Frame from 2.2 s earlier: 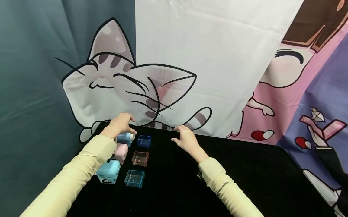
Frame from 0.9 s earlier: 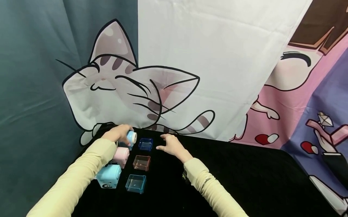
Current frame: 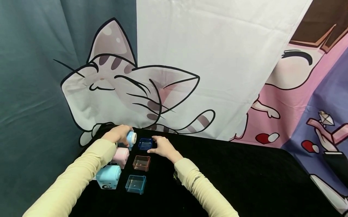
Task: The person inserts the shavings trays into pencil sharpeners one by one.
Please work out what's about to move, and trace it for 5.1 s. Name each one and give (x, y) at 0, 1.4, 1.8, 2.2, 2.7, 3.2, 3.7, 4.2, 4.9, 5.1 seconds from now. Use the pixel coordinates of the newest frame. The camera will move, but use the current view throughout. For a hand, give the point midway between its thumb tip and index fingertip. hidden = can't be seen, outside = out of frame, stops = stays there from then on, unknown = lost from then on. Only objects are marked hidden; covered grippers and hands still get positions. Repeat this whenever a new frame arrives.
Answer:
dark blue transparent shavings tray: (145, 144) (141, 144) (140, 144) (139, 145) (137, 144) (136, 144) (135, 145) (134, 146) stops
right hand: (149, 145) (142, 145) (140, 145) (138, 145) (135, 145) (133, 145) stops

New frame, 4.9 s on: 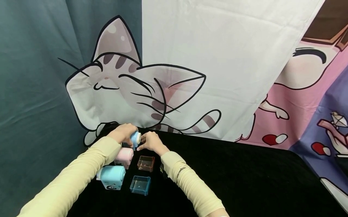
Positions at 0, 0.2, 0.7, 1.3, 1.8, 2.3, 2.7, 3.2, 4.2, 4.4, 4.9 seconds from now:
left hand: (134, 141) (133, 141) (134, 141) (134, 141) (136, 138) (136, 136) (137, 135) (137, 135) (132, 141) (132, 144) (128, 150)
right hand: (137, 146) (137, 146) (136, 146) (136, 146) (140, 143) (141, 142) (141, 141) (142, 141) (144, 145) (145, 147) (147, 151)

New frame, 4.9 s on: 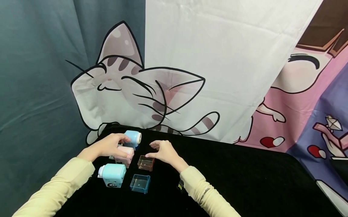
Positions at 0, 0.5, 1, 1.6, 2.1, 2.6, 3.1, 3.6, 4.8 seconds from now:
pink transparent shavings tray: (146, 163) (146, 163) (146, 163) (145, 162) (146, 162) (145, 161) (142, 159) (140, 158) (138, 160)
left hand: (129, 149) (128, 153) (126, 155) stops
right hand: (147, 150) (147, 156) (147, 160) (148, 164) (148, 165) (147, 164) (144, 162) (142, 160) (139, 162)

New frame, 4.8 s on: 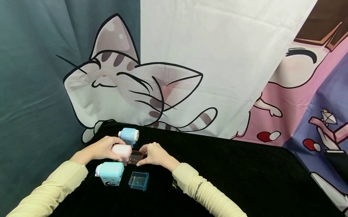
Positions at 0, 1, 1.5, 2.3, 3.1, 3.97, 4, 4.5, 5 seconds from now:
pink transparent shavings tray: (135, 158) (133, 159) (131, 159) (131, 159) stops
right hand: (137, 160) (133, 161) (131, 161) (133, 159) (131, 160) (130, 159) stops

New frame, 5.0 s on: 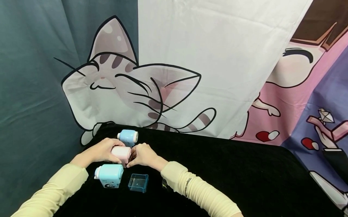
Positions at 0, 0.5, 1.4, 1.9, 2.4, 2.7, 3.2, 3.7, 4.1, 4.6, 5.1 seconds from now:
right hand: (127, 162) (125, 162) (129, 158) (130, 154) (133, 152) (133, 155) (135, 161) (136, 169) (137, 175) (136, 180) (136, 186)

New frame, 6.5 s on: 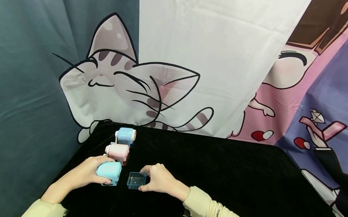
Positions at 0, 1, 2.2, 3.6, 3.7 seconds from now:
teal transparent shavings tray: (136, 181) (132, 177) (128, 176) (124, 176) (124, 176)
right hand: (138, 183) (134, 179) (130, 178) (122, 178) (121, 178)

